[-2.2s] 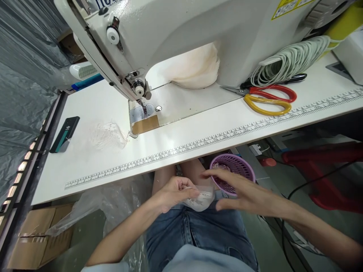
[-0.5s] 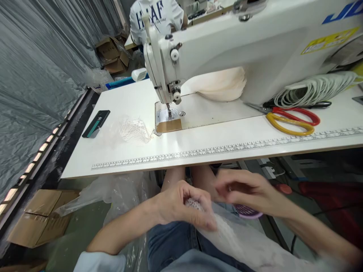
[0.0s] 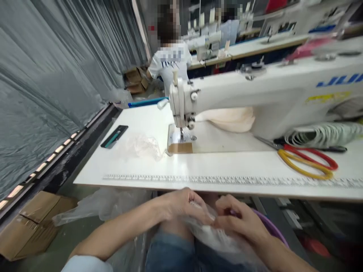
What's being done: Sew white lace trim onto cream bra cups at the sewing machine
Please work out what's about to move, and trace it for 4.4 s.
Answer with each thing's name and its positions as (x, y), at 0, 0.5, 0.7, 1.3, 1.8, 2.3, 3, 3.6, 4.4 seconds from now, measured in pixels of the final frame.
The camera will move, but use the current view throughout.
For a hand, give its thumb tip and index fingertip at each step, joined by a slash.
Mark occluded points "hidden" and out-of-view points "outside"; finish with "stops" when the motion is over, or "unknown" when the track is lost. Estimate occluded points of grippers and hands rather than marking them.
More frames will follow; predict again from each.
sheer white lace-trimmed cup piece: (213, 236) (170, 178) (165, 156) (175, 154) (172, 146) (175, 132) (175, 132) (169, 136) (184, 190)
left hand: (218, 227)/(212, 222) (183, 157)/(173, 163) (177, 140)/(172, 139) (174, 147)/(181, 148) (173, 139)/(178, 140) (176, 142)/(181, 144) (174, 141)/(178, 145) (174, 125)/(173, 126) (180, 180)/(179, 181)
right hand: (218, 221)/(224, 224) (196, 183)/(186, 187) (186, 147)/(182, 153) (185, 149)/(184, 154) (187, 141)/(183, 141) (187, 143)/(183, 144) (188, 143)/(184, 143) (190, 142)/(184, 144) (196, 180)/(202, 193)

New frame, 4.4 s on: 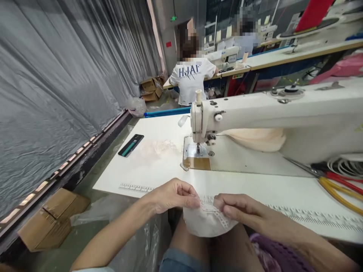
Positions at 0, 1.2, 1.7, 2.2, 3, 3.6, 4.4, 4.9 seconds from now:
sheer white lace-trimmed cup piece: (208, 217) (187, 163) (195, 173) (222, 260) outside (203, 265) (200, 265) (201, 271)
left hand: (203, 205)/(200, 204) (192, 178)/(195, 174) (190, 160)/(186, 160) (235, 256)/(228, 256) (217, 260)/(218, 264) (199, 258)/(202, 263) (195, 264)/(197, 264) outside/(199, 271)

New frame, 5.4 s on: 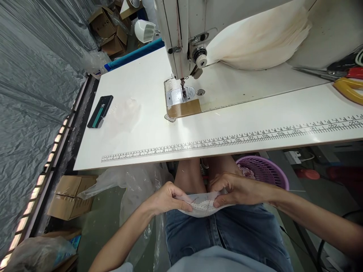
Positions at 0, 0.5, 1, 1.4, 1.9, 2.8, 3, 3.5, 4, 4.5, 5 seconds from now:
sheer white lace-trimmed cup piece: (202, 205) (200, 203) (204, 201) (203, 203) (205, 197) (211, 199) (204, 193) (209, 184) (212, 195) stops
left hand: (195, 211)/(196, 205) (196, 208)/(195, 204) (195, 207)/(195, 203) (201, 207)/(201, 203) (202, 200)/(198, 196) (209, 199)/(209, 198) (204, 192)/(204, 194) (203, 187)/(204, 169) (208, 194)/(208, 200) (206, 199)/(207, 199) (210, 207)/(207, 201)
right hand: (213, 206)/(212, 209) (212, 207)/(212, 208) (214, 201)/(217, 209) (209, 207)/(215, 208) (212, 202)/(218, 203) (215, 201)/(222, 203) (213, 193)/(212, 189) (214, 180)/(211, 185) (218, 198)/(217, 199) (216, 197)/(214, 195) (214, 201)/(213, 196)

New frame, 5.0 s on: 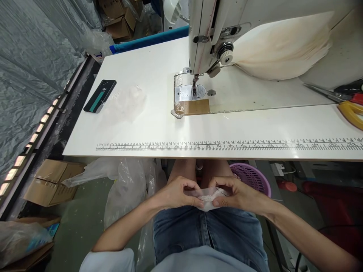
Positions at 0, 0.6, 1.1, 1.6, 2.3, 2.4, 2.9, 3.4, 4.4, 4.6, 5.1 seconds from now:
sheer white lace-trimmed cup piece: (209, 199) (207, 204) (205, 204) (206, 202) (204, 200) (203, 200) (204, 201) (200, 203) (199, 199) (198, 202) (197, 202)
left hand: (207, 208)/(204, 202) (199, 207)/(201, 205) (195, 211)/(201, 204) (193, 214)/(200, 201) (202, 208)/(201, 204) (199, 209)/(200, 204) (199, 208)/(202, 202) (191, 210)/(201, 200) (193, 210)/(199, 200) (194, 210)/(200, 201) (189, 209)/(195, 203)
right hand: (212, 202)/(211, 197) (218, 203)/(218, 202) (215, 200)/(217, 199) (214, 201)/(218, 201) (210, 197)/(212, 199) (210, 198)/(210, 200) (207, 198)/(207, 199) (210, 197)/(209, 196) (207, 195)/(208, 196) (206, 202)/(204, 197) (205, 197)/(206, 198)

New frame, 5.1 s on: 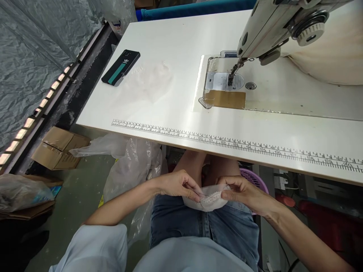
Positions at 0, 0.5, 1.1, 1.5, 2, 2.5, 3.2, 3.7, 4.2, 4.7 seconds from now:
sheer white lace-trimmed cup piece: (210, 198) (207, 198) (209, 200) (207, 199) (208, 200) (207, 197) (220, 204) (228, 203) (232, 205) (252, 208)
left hand: (203, 203)/(206, 198) (200, 203)/(204, 198) (208, 208)/(210, 202) (204, 206)/(205, 199) (206, 212)/(205, 205) (204, 204)/(202, 202) (226, 211)/(213, 205) (235, 208)/(222, 204) (245, 214)/(232, 205) (268, 215)/(245, 203)
right hand: (220, 195)/(219, 196) (218, 197)/(217, 198) (215, 202)/(212, 202) (214, 201)/(213, 200) (213, 205)/(213, 206) (214, 202)/(218, 207) (222, 201)/(231, 209) (232, 203)/(235, 209) (238, 204)/(238, 209) (256, 207)/(257, 212)

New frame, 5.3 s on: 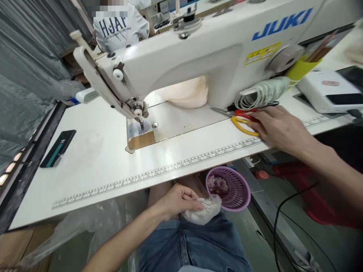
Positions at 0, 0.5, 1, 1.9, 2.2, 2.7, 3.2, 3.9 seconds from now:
sheer white lace-trimmed cup piece: (203, 209) (196, 215) (195, 223) (197, 222) stops
scissors with red and yellow handles: (243, 119) (248, 173) (239, 231) (238, 228) (237, 226) (240, 226) (238, 226) (237, 227)
left hand: (208, 209)/(202, 206) (197, 219)/(196, 214) (197, 227)/(198, 223) (199, 224)/(201, 221) (200, 224)/(202, 220) (200, 222)/(201, 220) (200, 222)/(199, 220) (203, 223)/(202, 223)
right hand: (250, 122)/(252, 117) (252, 177)/(254, 161) (239, 235)/(233, 218) unknown

